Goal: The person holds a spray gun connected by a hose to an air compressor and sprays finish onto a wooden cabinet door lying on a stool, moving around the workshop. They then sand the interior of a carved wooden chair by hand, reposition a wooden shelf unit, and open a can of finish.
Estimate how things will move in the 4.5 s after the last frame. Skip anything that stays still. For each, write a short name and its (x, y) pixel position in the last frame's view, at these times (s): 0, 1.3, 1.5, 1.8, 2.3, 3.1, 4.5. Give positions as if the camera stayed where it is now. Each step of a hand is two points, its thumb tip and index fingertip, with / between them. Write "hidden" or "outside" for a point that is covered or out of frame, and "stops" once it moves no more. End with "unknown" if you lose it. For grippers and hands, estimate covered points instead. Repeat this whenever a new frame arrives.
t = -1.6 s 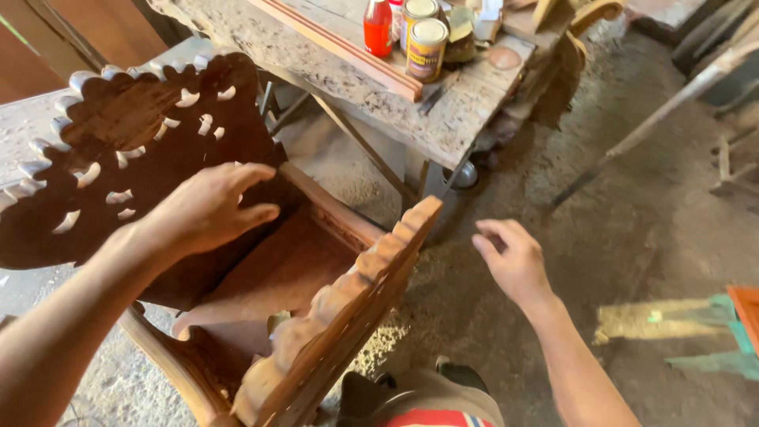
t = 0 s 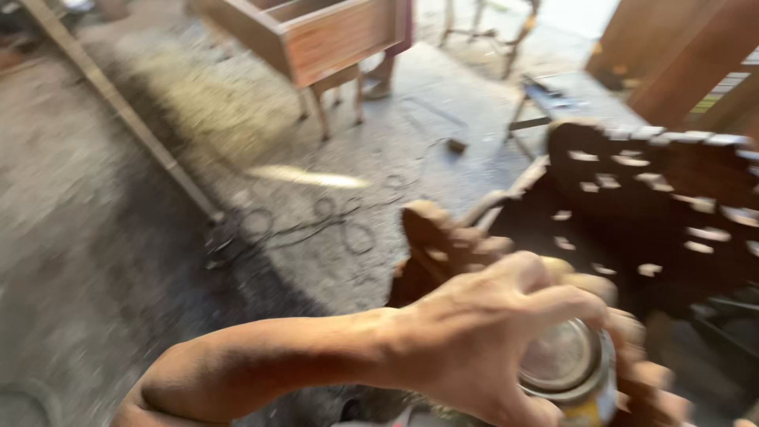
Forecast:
small tin can with yellow and white label: (567, 370) (202, 200) (205, 181) (222, 138) (233, 82) (177, 23) outside
knife with black handle: hidden (217, 180) (222, 160) (259, 141) (263, 91) outside outside
left hand: outside/(602, 317) (187, 193)/(175, 170) (184, 174)/(178, 154) (200, 131)/(199, 112) (221, 65)/(221, 53) (171, 1)/outside outside
right hand: (651, 369)/(657, 355) (224, 184)/(213, 192) (225, 165)/(221, 170) (260, 151)/(259, 149) (264, 89)/(262, 95) outside outside

